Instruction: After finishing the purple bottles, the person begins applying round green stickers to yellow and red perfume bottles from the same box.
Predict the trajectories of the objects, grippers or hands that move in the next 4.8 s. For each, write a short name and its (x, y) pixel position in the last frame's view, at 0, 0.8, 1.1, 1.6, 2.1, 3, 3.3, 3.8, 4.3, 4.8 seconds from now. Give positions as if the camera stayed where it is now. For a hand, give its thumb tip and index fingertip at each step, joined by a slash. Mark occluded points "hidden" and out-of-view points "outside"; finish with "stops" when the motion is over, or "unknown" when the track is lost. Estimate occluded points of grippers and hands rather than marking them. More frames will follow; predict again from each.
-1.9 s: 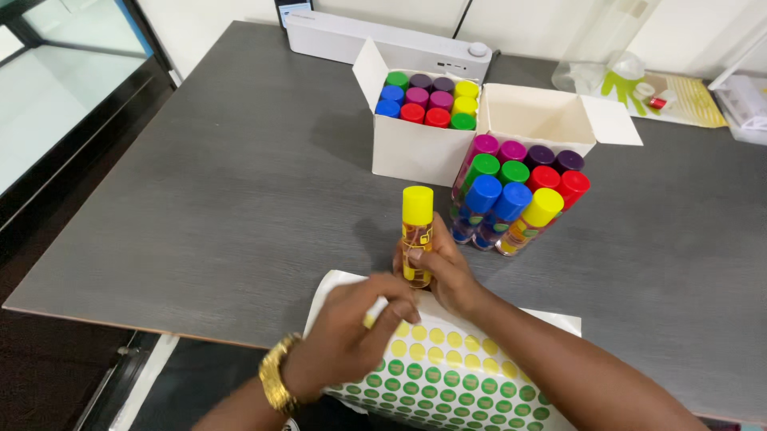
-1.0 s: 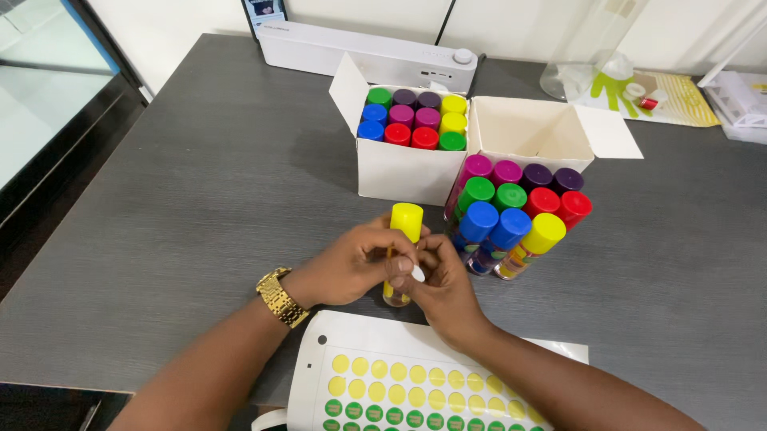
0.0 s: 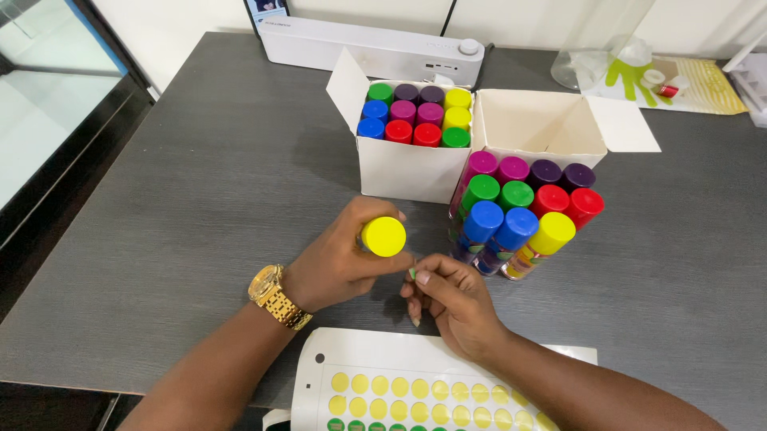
yellow-capped perfume bottle: (379, 245) (365, 210) (359, 223) (378, 243) (382, 242) (386, 238) (393, 241) (401, 245) stops
round green sticker: (413, 273) (425, 256) (420, 264) (425, 248) (421, 253) (417, 262) (418, 258) (414, 254) stops
left hand: (390, 258)/(406, 260) (371, 203)/(356, 148) (349, 185)/(371, 169) (412, 251)/(412, 211) (410, 250)/(412, 213) (376, 214)/(405, 192) (411, 228)/(410, 204) (392, 225)/(415, 194) (392, 237)/(417, 193) (397, 243)/(417, 189)
right hand: (418, 274)/(410, 278) (430, 259)/(430, 269) (427, 263)/(428, 272) (432, 256)/(434, 257) (424, 261)/(425, 264) (425, 264)/(426, 266) (429, 260)/(427, 266) (428, 260)/(421, 261) stops

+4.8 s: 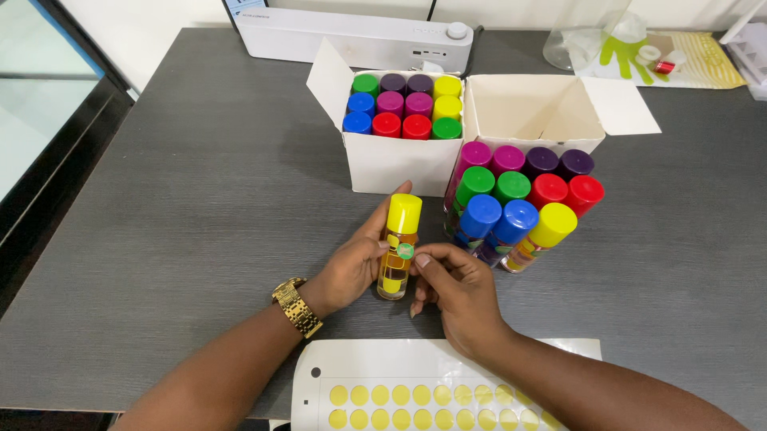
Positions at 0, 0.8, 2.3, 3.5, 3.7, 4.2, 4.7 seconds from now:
left hand: (390, 244)/(409, 185) (392, 241)/(405, 185) (393, 248)/(407, 187) (392, 256)/(409, 189) (393, 257)/(409, 189) (397, 254)/(409, 189) (405, 245)/(407, 187)

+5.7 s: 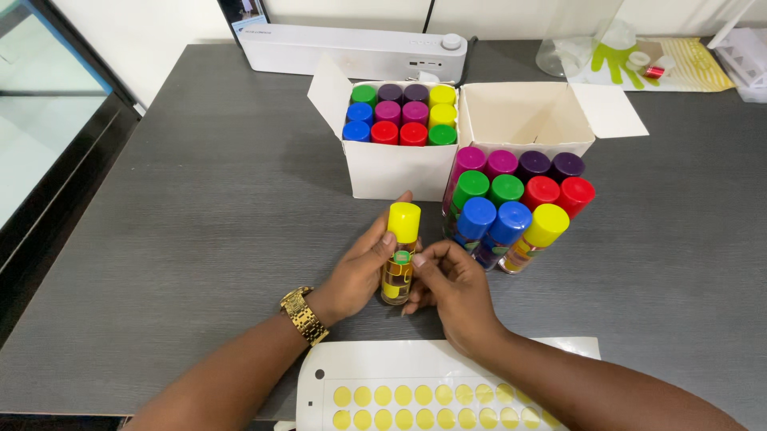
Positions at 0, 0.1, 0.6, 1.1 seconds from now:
round green sticker: (403, 257) (396, 251) (410, 240) hidden
left hand: (392, 233)/(409, 194) (383, 228)/(402, 190) (367, 217)/(368, 165) (408, 253)/(400, 186)
right hand: (416, 258)/(421, 265) (411, 266)/(417, 262) (400, 275)/(397, 269) (391, 286)/(391, 269)

